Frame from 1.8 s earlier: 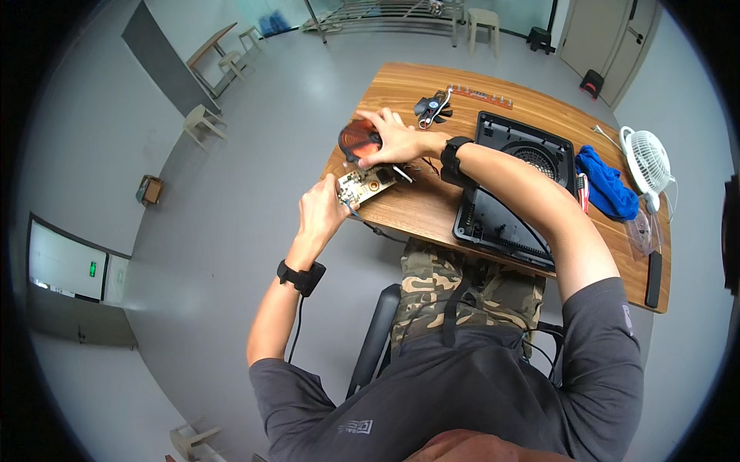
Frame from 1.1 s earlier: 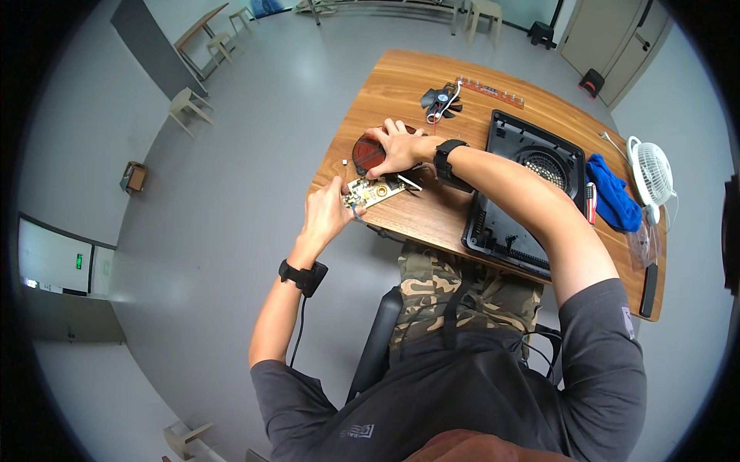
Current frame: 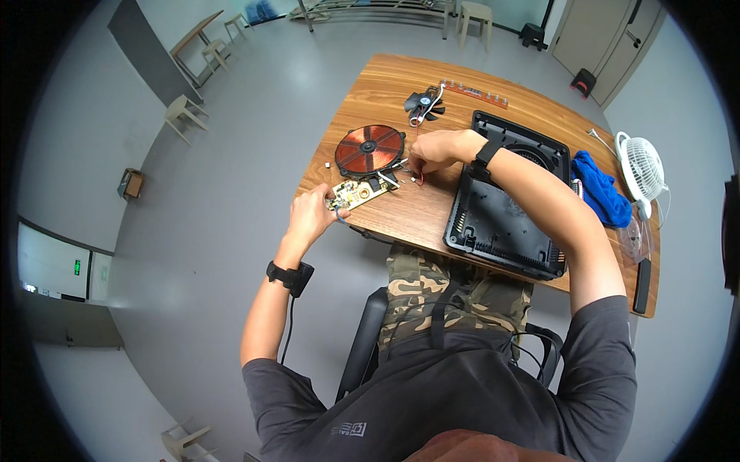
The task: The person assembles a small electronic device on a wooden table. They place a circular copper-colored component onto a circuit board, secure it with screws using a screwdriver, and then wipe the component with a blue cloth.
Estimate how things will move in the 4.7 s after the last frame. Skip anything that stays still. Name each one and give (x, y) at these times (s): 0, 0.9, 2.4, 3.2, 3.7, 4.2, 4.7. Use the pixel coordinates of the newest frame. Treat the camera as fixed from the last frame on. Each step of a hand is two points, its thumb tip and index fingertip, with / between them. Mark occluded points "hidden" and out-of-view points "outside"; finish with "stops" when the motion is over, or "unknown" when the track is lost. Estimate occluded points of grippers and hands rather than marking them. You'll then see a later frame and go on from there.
round copper induction coil: (369, 150) (369, 149) (359, 153) (365, 150) (376, 124) (511, 113) (541, 165)
circuit board with heatsink: (358, 192) (360, 192) (363, 194) (360, 196) (359, 193) (470, 192) (512, 216)
left hand: (347, 214)/(329, 198) (350, 215)/(331, 198) (355, 216)/(346, 189) (350, 217)/(336, 198) (343, 218)/(329, 197) (441, 210)/(436, 181) (488, 225)/(493, 200)
right hand: (425, 175)/(420, 173) (407, 160)/(392, 131) (384, 179)/(346, 139) (369, 124)/(372, 134) (388, 91)/(387, 102) (540, 89)/(530, 96) (567, 145)/(561, 151)

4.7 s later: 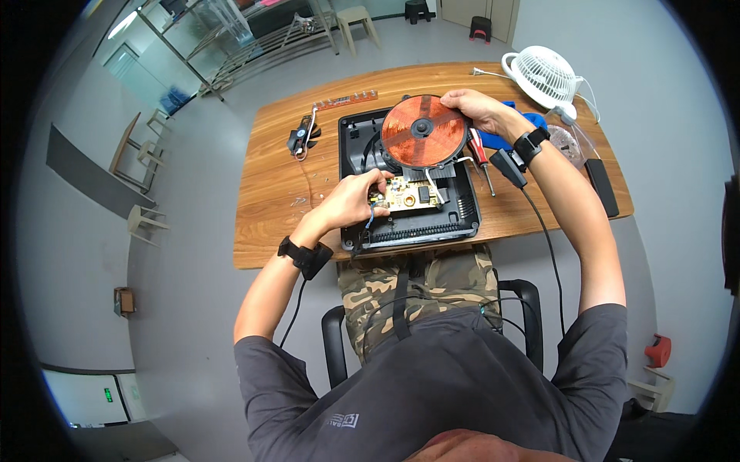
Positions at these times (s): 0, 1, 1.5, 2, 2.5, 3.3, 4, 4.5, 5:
round copper induction coil: (423, 131) (410, 151) stops
stars-and-stripes screwdriver: (480, 154) (480, 154) (480, 154) (480, 154) (480, 154) (480, 154) (482, 150) (473, 81) (404, 82)
left hand: (387, 213)/(379, 190) (388, 220)/(391, 197) (383, 224)/(391, 202) (369, 219)/(375, 193) (370, 224)/(377, 184) (376, 220)/(380, 178) (317, 178)/(317, 171) (327, 157)/(321, 158) (326, 158)/(324, 159)
right hand: (440, 98)/(436, 107) (420, 118)/(419, 125) (417, 124)/(420, 132) (419, 128)/(421, 119) (412, 183)/(409, 168) (463, 123)/(477, 120) (472, 138)/(487, 137) (473, 64)/(488, 70) (403, 63)/(421, 64)

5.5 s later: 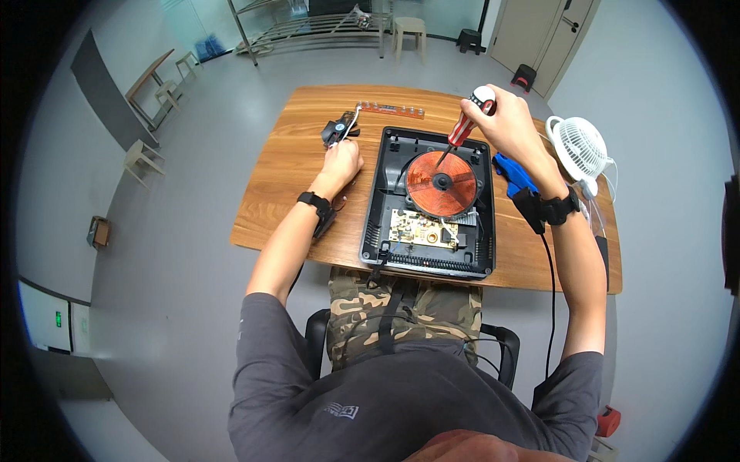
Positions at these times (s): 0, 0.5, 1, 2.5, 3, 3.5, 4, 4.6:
stars-and-stripes screwdriver: (465, 125) (432, 126) (440, 136) (436, 157) (440, 160) (440, 162) (440, 165) (435, 176)
small metal screw: hidden (393, 177) (400, 186) (403, 197) (405, 200) (405, 203) (411, 203) (406, 217)
left hand: (356, 154)/(353, 153) (389, 175)/(390, 173) (401, 189)/(393, 187) (412, 199)/(400, 194) (415, 208)/(404, 194) (407, 209)/(402, 199) (404, 213)/(402, 196) (386, 242)/(402, 213)
right hand: (463, 102)/(478, 108) (431, 100)/(448, 103) (434, 114)/(448, 114) (428, 139)/(440, 136) (431, 140)/(443, 138) (431, 145)/(444, 141) (433, 147)/(445, 146) (432, 161)/(445, 157)

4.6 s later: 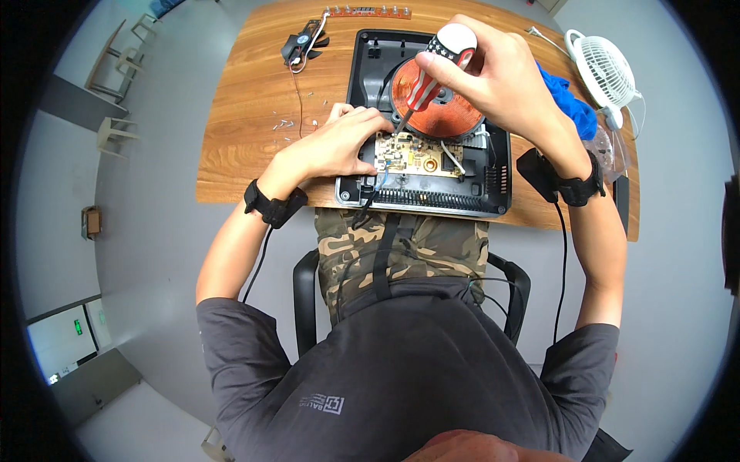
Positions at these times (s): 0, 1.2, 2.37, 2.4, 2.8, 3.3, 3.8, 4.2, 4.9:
stars-and-stripes screwdriver: (428, 83) (402, 101) (383, 122) (383, 122) (378, 127) (376, 132) (375, 136) stops
small metal screw: (390, 143) (378, 153) hidden hidden hidden hidden hidden hidden hidden
left hand: (372, 170)/(390, 131) (372, 167)/(393, 122) (372, 164)/(383, 137) (372, 166)/(384, 137) (370, 164)/(373, 141) (374, 164)/(384, 137) (372, 168)/(391, 133) (374, 165)/(395, 127) (369, 171)/(386, 136)
right hand: (424, 62)/(444, 56) (393, 84)/(410, 71) (363, 126)/(382, 99) (363, 127)/(381, 100) (376, 129)/(365, 100) (377, 138)/(389, 109) (374, 146)/(376, 119) (374, 138)/(367, 106) (389, 140)/(363, 108)

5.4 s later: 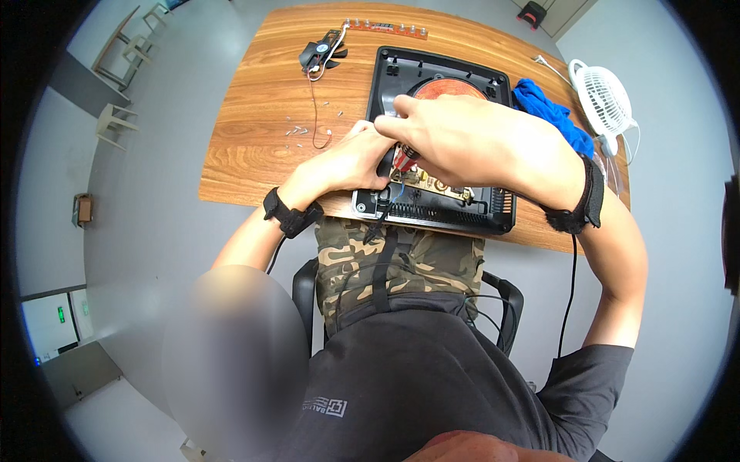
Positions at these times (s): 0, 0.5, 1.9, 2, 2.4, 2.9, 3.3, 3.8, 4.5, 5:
stars-and-stripes screwdriver: (404, 157) (401, 158) (447, 115) (442, 106) (439, 95) (436, 99) (436, 104) (436, 105) (436, 115) (435, 100)
small metal screw: hidden hidden hidden hidden hidden hidden hidden hidden (289, 144) (313, 122)
left hand: (384, 179)/(404, 143) (387, 172)/(397, 151) (393, 184)/(417, 119) (392, 185)/(417, 117) (390, 184)/(411, 119) (390, 183)/(408, 119) (392, 186)/(411, 125) (290, 128)/(294, 120) (286, 149)/(285, 143) (314, 126)/(308, 121)
right hand: (408, 155)/(399, 126) (399, 150)/(388, 122) (465, 119)/(466, 90) (460, 108)/(465, 81) (447, 96)/(457, 74) (443, 99)/(455, 75) (445, 103)/(460, 79) (440, 107)/(455, 78) (434, 114)/(459, 89) (436, 101)/(460, 76)

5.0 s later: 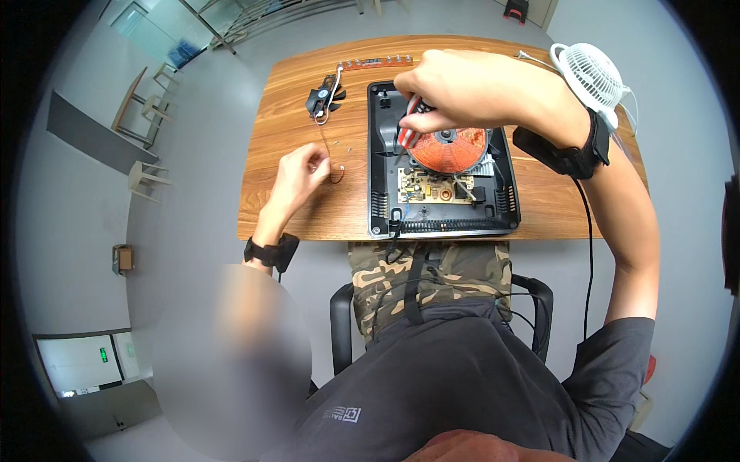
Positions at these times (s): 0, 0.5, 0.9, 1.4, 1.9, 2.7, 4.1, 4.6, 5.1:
stars-and-stripes screwdriver: (412, 125) (415, 119) (415, 123) (415, 124) (417, 122) (410, 135) (403, 136) (397, 138) (396, 146)
small metal screw: (327, 161) (393, 150) (397, 153) (399, 153) (402, 153) hidden hidden hidden hidden
left hand: (328, 164)/(323, 161) (389, 162)/(393, 149) (393, 166)/(399, 150) (393, 167)/(400, 150) (399, 167)/(402, 149) (399, 207)/(401, 149) (401, 202)/(403, 144) (402, 204)/(400, 153) (400, 202)/(401, 152)
right hand: (411, 126)/(429, 98) (412, 119)/(433, 95) (410, 123)/(428, 102) (409, 126)/(430, 103) (411, 118)/(431, 97) (404, 138)/(424, 115) (401, 135)/(388, 102) (382, 128)/(394, 108) (376, 139)/(399, 122)

